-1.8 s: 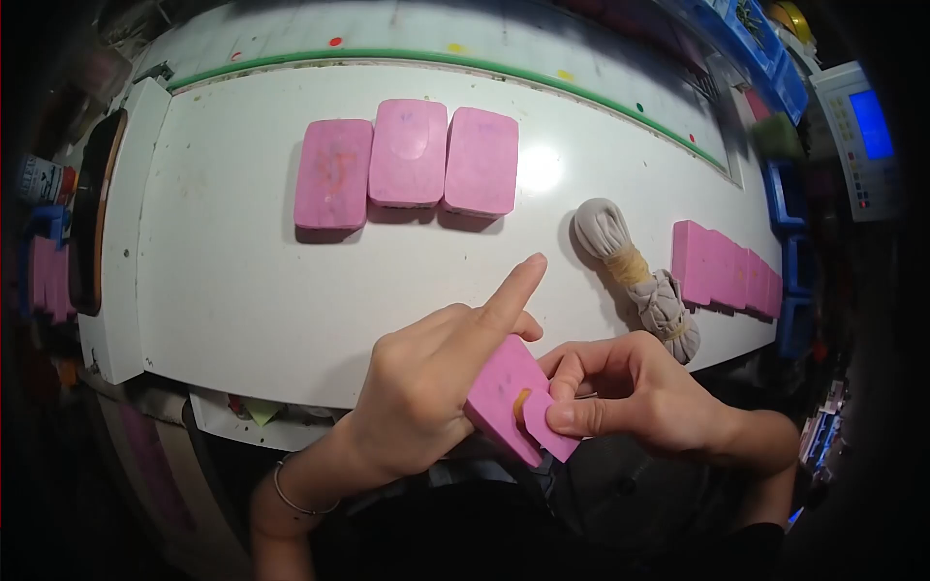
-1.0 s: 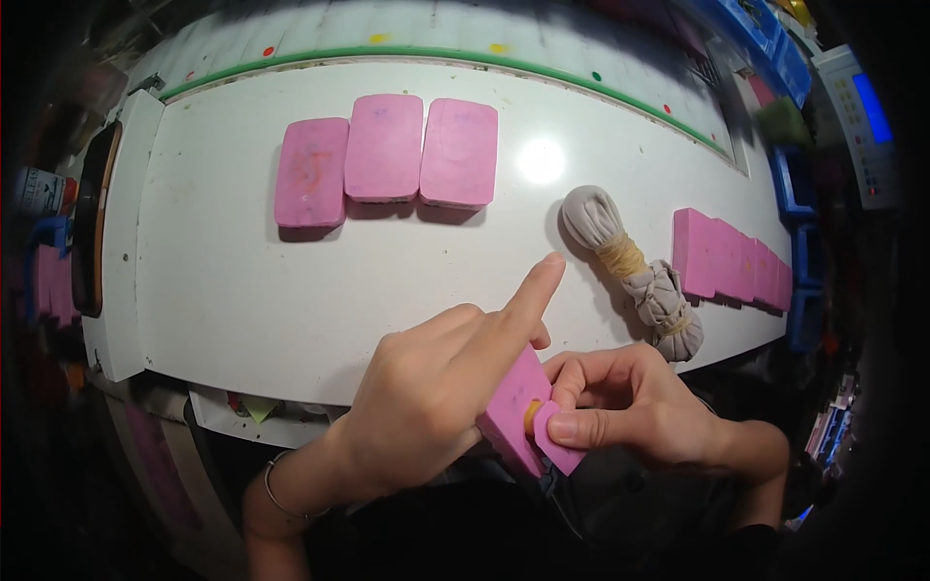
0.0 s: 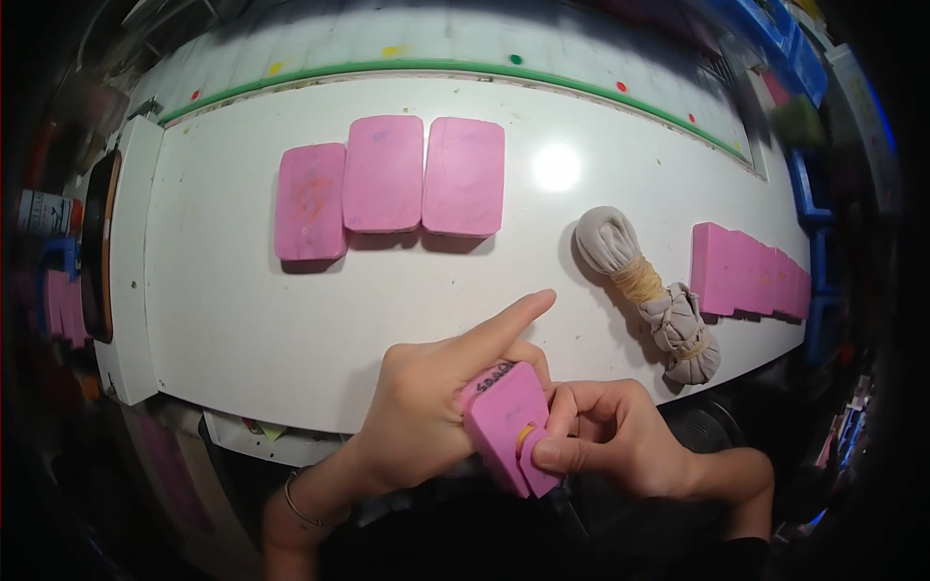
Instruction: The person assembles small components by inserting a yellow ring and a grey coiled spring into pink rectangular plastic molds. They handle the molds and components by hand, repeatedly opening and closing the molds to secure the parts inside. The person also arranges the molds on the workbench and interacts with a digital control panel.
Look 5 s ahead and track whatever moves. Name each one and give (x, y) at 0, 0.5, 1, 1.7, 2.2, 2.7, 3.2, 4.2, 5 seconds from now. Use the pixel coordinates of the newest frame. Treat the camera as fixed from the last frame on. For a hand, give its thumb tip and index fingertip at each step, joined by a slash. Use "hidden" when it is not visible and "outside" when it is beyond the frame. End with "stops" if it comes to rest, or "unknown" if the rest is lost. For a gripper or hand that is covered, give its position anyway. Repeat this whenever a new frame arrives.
pink rubber mold: (504, 421) (497, 425) (508, 434) (515, 446) (515, 439) (523, 438) (515, 432) (515, 424) (507, 416)
pink mold plug with yellow core: (536, 459) (537, 466) (600, 452) (562, 478) (564, 458) (570, 461) (551, 457) (541, 454) (542, 455)
left hand: (533, 404)/(536, 289) (532, 396)/(531, 296) (513, 382)/(511, 283) (514, 395)/(509, 305) (544, 404)/(516, 303) (548, 406)/(526, 297) (542, 405)/(512, 290) (535, 400)/(527, 289) (523, 376)/(516, 301)
right hand: (542, 455)/(554, 456) (545, 469)/(553, 470) (628, 447)/(635, 428) (565, 493)/(579, 471) (581, 457)/(571, 457) (584, 462)/(580, 457) (577, 454)/(556, 460) (562, 462)/(567, 454) (558, 451)/(533, 444)

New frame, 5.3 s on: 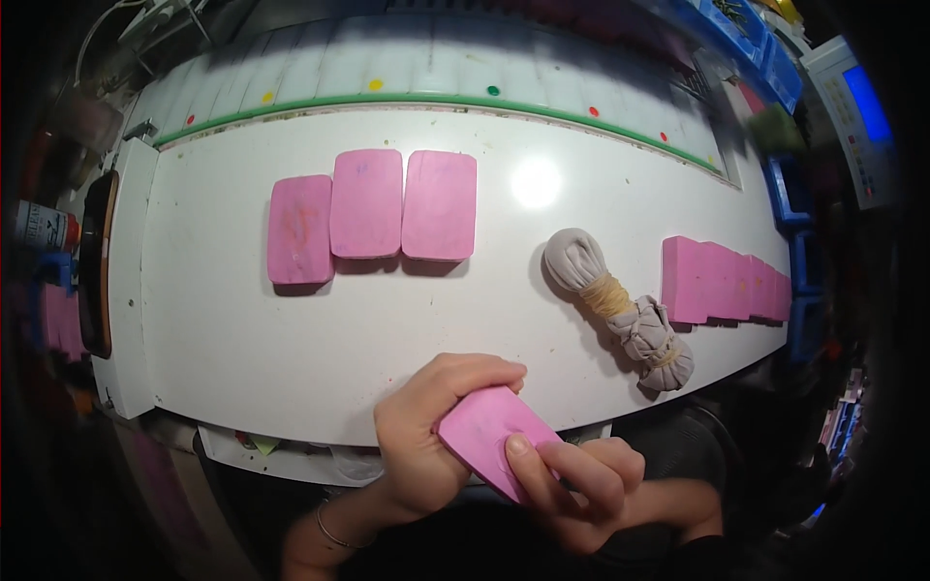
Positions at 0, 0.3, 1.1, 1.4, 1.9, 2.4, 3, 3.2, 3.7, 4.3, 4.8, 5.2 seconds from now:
pink rubber mold: (494, 437) (505, 449) (507, 485) (500, 477) (520, 492) (528, 479) (530, 469) (533, 475) (513, 476) (478, 480) (466, 457) (474, 455)
pink mold plug with yellow core: (523, 458) (528, 456) (530, 497) (530, 500) (547, 503) (551, 489) (554, 465) (554, 473) (529, 463) (543, 374) (560, 384) (560, 392)
left hand: (505, 410)/(507, 364) (515, 417)/(522, 386) (529, 440)/(530, 420) (531, 450)/(522, 439) (520, 473)/(547, 448) (527, 466)/(550, 436) (498, 467)/(529, 425) (488, 467)/(526, 425) (475, 459)/(510, 423) (448, 445)/(469, 407) (466, 439)/(468, 380) (478, 441)/(475, 380)
right hand: (548, 458)/(520, 446) (550, 462)/(517, 446) (538, 490)/(534, 486) (524, 507)/(532, 494) (539, 519)/(545, 517) (549, 507)/(554, 500) (570, 503)/(551, 446) (583, 508)/(553, 460) (562, 482)/(547, 455) (545, 383)/(547, 362) (549, 397)/(557, 368) (554, 400)/(565, 392)

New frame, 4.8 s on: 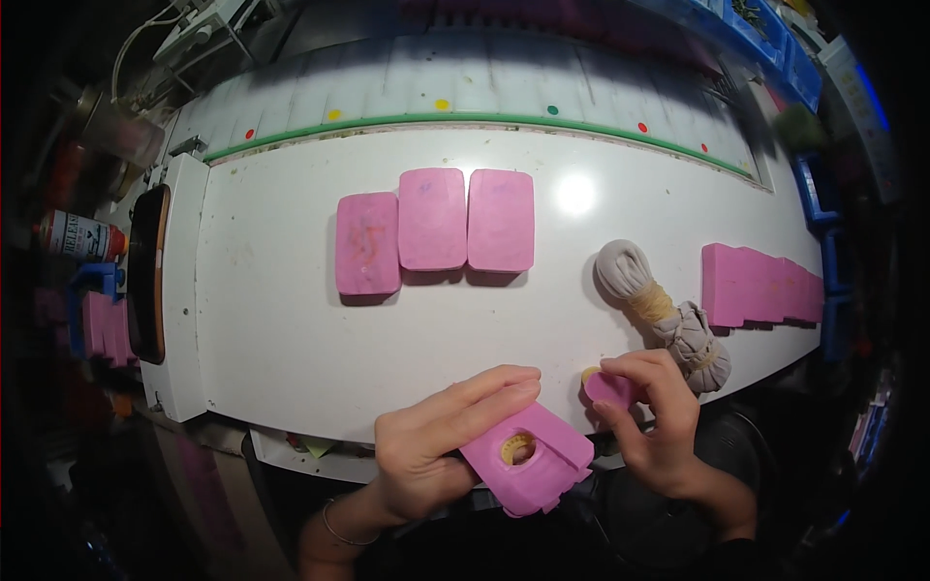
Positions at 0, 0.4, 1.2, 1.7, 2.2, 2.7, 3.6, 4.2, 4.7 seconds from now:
pink rubber mold: (523, 455) (530, 453) (535, 489) (541, 488) (544, 473) (557, 455) (556, 444) (551, 440) (553, 434)
pink mold plug with yellow core: (607, 386) (607, 395) (604, 395) (601, 407) (626, 452) (586, 464) (578, 455) (573, 450) (573, 444)
left hand: (522, 438)/(527, 383) (533, 440)/(532, 383) (545, 472)/(552, 416) (553, 476)/(555, 412) (519, 443)/(539, 398) (531, 436)/(549, 401) (531, 430)/(550, 392) (532, 428)/(555, 392) (527, 421)/(552, 385)
right hand: (597, 399)/(605, 372) (601, 402)/(611, 394) (600, 402)/(613, 397) (600, 415)/(608, 406) (632, 477)/(643, 456) (600, 471)/(603, 467) (585, 460)/(595, 462) (576, 449)/(592, 451) (573, 443)/(588, 417)

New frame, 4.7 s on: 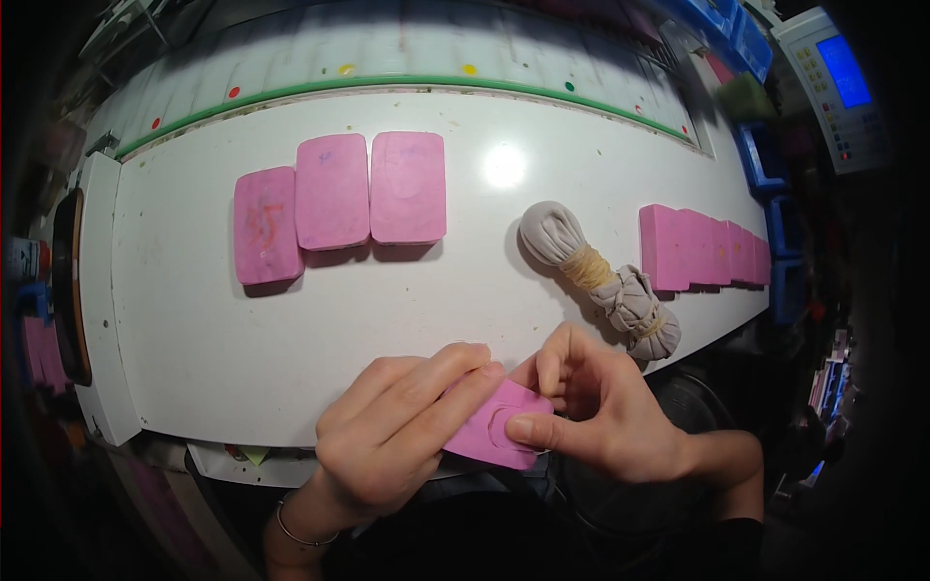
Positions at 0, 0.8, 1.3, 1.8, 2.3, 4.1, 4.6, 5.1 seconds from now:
pink rubber mold: (491, 421) (496, 442) (505, 441) (510, 465) (496, 472) (514, 389) (544, 362) (213, 209)
pink mold plug with yellow core: (514, 430) (518, 457) (525, 461) (516, 403) (499, 408) hidden hidden hidden
left hand: (460, 408)/(482, 368) (469, 414)/(494, 368) (472, 409)/(495, 356) (518, 458)/(516, 392) (488, 479)/(478, 421) (514, 410)/(497, 344) (406, 304)/(472, 296) (181, 239)/(224, 223)
right hand: (514, 429)/(528, 399) (518, 451)/(507, 374) (516, 464)/(503, 372) (519, 449)/(513, 401) (510, 460)/(511, 414) (523, 403)/(525, 355) (630, 260)/(624, 196) (646, 199)/(648, 181)

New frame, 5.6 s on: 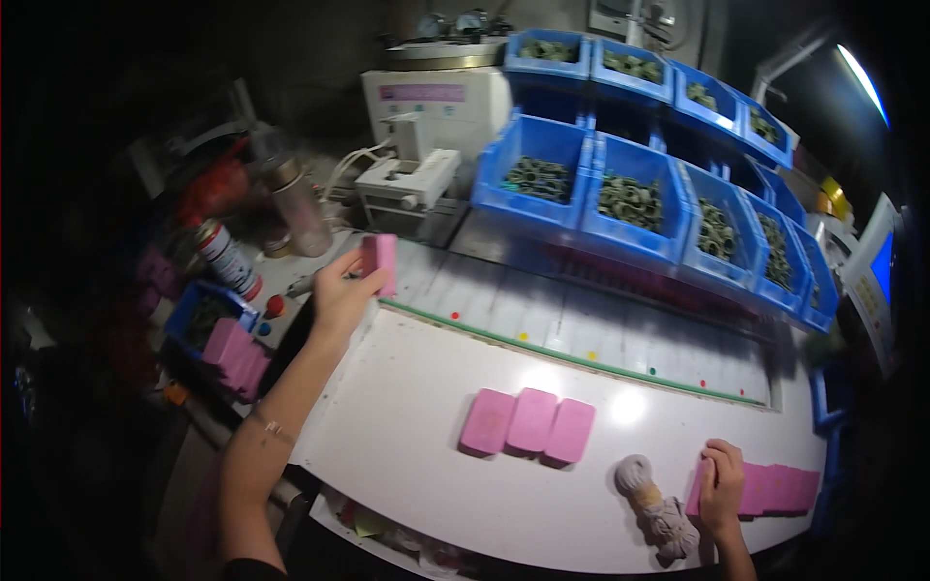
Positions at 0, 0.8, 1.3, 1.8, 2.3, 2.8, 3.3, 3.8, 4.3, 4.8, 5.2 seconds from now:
pink rubber mold: (381, 264) (409, 256) hidden hidden hidden hidden hidden hidden hidden hidden hidden
pink rubber mold: (570, 431) (572, 437) (568, 517) (515, 472) (561, 513) (557, 513) (541, 523) (524, 548) (528, 559) stops
pink mold plug with yellow core: hidden hidden hidden (559, 553) (580, 534) stops
grey-green wax ring: hidden hidden hidden hidden hidden (562, 514) (541, 513) (610, 533) (558, 526) (556, 529) (548, 527)
left hand: (382, 275)/(377, 259) (561, 397)/(543, 364) (587, 553)/(589, 472) (505, 438)/(542, 467) (551, 490)/(576, 508) (531, 493)/(573, 504) (517, 480)/(554, 509) (523, 481)/(558, 505) (547, 540)/(556, 531) (558, 547)/(557, 533) (557, 545)/(553, 536)
right hand: (709, 462)/(706, 456) (568, 475)/(584, 403) (580, 508)/(558, 532) (569, 541)/(565, 550) (553, 541)/(589, 483) (559, 540)/(581, 529) (547, 540)/(557, 524) (591, 530)/(591, 525) (570, 551)/(573, 520) (574, 556)/(583, 533) (571, 555)/(577, 536)

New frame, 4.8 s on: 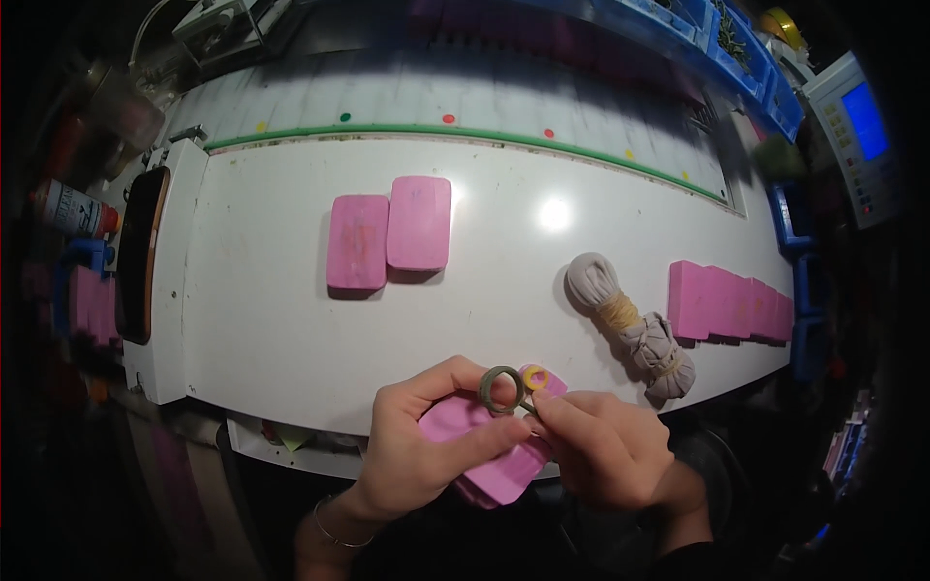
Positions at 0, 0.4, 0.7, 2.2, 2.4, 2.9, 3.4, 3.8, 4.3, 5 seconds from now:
pink rubber mold: (484, 450) (481, 447) (489, 456) (458, 451) (455, 447) (438, 403) (480, 443) (493, 432) (487, 433) (465, 400)
grey-green wax ring: (501, 389) (490, 387) (497, 405) (502, 428) (496, 426) hidden hidden hidden hidden hidden
grey cloth bundle tied with rubber bands: (626, 321) (626, 321) (626, 321) (626, 321) (626, 321) (626, 321) (626, 321) (626, 321) (626, 321) (599, 323)
left hand: (513, 418)/(506, 395) (510, 414)/(500, 399) (517, 429)/(507, 419) (493, 421)/(492, 401) (488, 414)/(485, 396) (430, 325)/(441, 328) (376, 461)/(418, 246) (553, 455)/(481, 365) (434, 416)/(457, 356) (421, 379)/(442, 332)
right hand: (540, 427)/(544, 394) (535, 426)/(536, 396) (531, 436)/(534, 428) (535, 441)/(516, 395) (523, 442)/(502, 393) outside (500, 321)/(458, 364) (567, 351)/(512, 334) (539, 376)/(527, 311) (618, 375)/(614, 312)

